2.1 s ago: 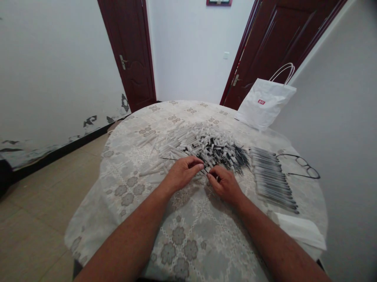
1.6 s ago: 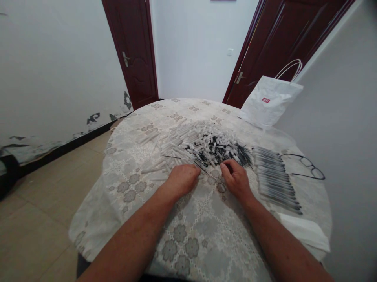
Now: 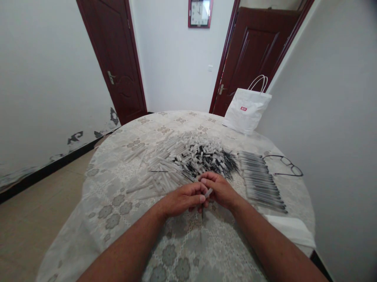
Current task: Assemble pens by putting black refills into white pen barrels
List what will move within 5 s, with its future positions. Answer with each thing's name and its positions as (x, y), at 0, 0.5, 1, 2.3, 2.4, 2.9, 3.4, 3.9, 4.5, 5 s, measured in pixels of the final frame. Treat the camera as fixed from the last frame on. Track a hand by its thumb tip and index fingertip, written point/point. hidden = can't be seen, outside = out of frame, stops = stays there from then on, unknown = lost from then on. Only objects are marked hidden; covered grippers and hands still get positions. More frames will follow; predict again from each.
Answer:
translucent white pen barrel: (207, 194) (195, 188) (196, 188) (193, 189) (188, 195) (191, 177) (175, 163) (174, 163) (175, 164) (184, 167)
black pen refill: (202, 206) (230, 161) (228, 162) (205, 178) (202, 182) hidden hidden hidden hidden hidden
left hand: (209, 199)/(209, 201) (200, 186)/(200, 185) (201, 188)/(201, 187) (199, 185)/(199, 183) (198, 183)/(198, 183) (195, 176)/(198, 175) (176, 162)/(180, 163) (173, 160)/(177, 162) (175, 162)/(179, 163) (183, 165)/(185, 168)
right hand: (202, 181)/(200, 181) (230, 161)/(231, 161) (229, 161)/(229, 162) (210, 176)/(206, 177) (206, 180)/(203, 183) (204, 182)/(207, 189) (205, 178)/(203, 178) (198, 180)/(194, 174) (200, 181)/(199, 182) (204, 176)/(201, 174)

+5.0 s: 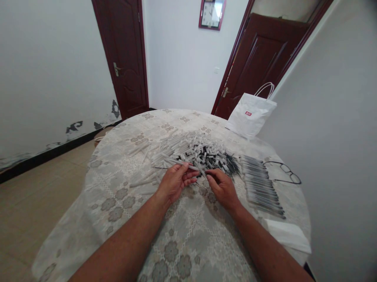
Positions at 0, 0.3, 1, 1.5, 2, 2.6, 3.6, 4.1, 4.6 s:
translucent white pen barrel: (190, 166) (192, 168) (193, 169) (194, 171) stops
left hand: (190, 164)/(191, 166) (193, 166)/(194, 167) (196, 170)/(198, 170) (198, 170)/(200, 170) (198, 171)/(201, 171) stops
right hand: (209, 177)/(205, 174) (209, 176)/(205, 173) (206, 178)/(205, 176) (207, 177)/(206, 176) (209, 178)/(207, 177) (209, 178)/(207, 182) (209, 179)/(207, 185) stops

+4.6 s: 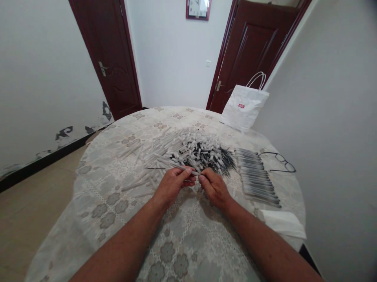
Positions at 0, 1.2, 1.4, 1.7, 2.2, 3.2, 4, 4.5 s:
translucent white pen barrel: (188, 171) (190, 167) (194, 167) (201, 170) stops
left hand: (192, 169)/(195, 171) (194, 173)/(197, 175) (195, 175)/(200, 174) (198, 178)/(201, 180) stops
right hand: (201, 177)/(200, 182) (222, 177)/(222, 176) (218, 169)/(218, 167) (219, 165)/(216, 162) stops

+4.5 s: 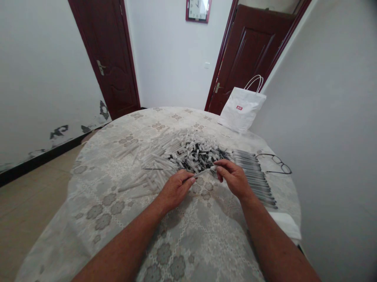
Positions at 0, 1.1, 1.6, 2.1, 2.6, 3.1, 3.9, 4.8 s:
translucent white pen barrel: (201, 173) (200, 174) (202, 170) (202, 170) (202, 175) (202, 172) (229, 159) (244, 155)
left hand: (195, 179)/(198, 182) (195, 180)/(199, 183) (194, 178)/(198, 181) (194, 178)/(197, 181) (195, 180)/(197, 186) (196, 178)/(198, 184) (195, 178)/(196, 183) (186, 171)/(188, 173)
right hand: (218, 168)/(214, 165) (209, 175)/(209, 172) (217, 164)/(216, 162) (213, 166)/(211, 165) (211, 171)/(210, 171) (212, 167)/(209, 169) (231, 157)/(227, 159) (250, 162)/(248, 162)

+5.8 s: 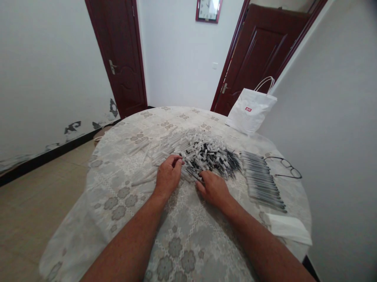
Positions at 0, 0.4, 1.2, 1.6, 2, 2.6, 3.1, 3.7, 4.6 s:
translucent white pen barrel: hidden hidden (161, 194) (164, 193) (196, 169) (201, 169) (202, 173) (205, 180) (196, 165)
black pen refill: (194, 175) (194, 174) (196, 178) (205, 177) (223, 163) (228, 160) (227, 160) (219, 170) hidden
left hand: (181, 160)/(183, 159) (178, 160)/(181, 158) (151, 198)/(154, 193) (154, 201)/(155, 202) (190, 175)/(191, 177) (192, 175)/(194, 173) (194, 178)/(195, 177) (201, 186)/(202, 187) (188, 173)/(189, 170)
right hand: (198, 182)/(200, 179) (196, 178)/(199, 176) (200, 183)/(199, 181) (207, 180)/(205, 182) (219, 165)/(219, 164) (221, 162)/(221, 163) (218, 165)/(216, 164) (229, 163)/(218, 160) (226, 165)/(221, 162)

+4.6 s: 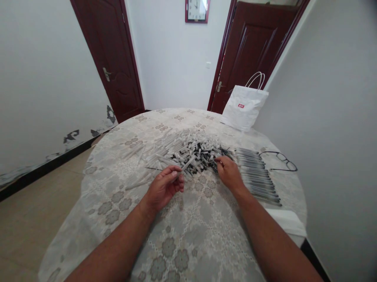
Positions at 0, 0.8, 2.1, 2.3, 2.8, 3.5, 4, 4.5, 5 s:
left hand: (177, 173)/(180, 171) (169, 165)/(172, 163) (171, 166)/(175, 165) (173, 167)/(175, 165) stops
right hand: (219, 163)/(214, 161) (198, 174)/(196, 173) (197, 172)/(197, 169) (198, 172)/(197, 169) (198, 172)/(197, 172) (200, 171)/(199, 178) (201, 174)/(200, 175) (201, 173)/(200, 178) (200, 173)/(201, 181)

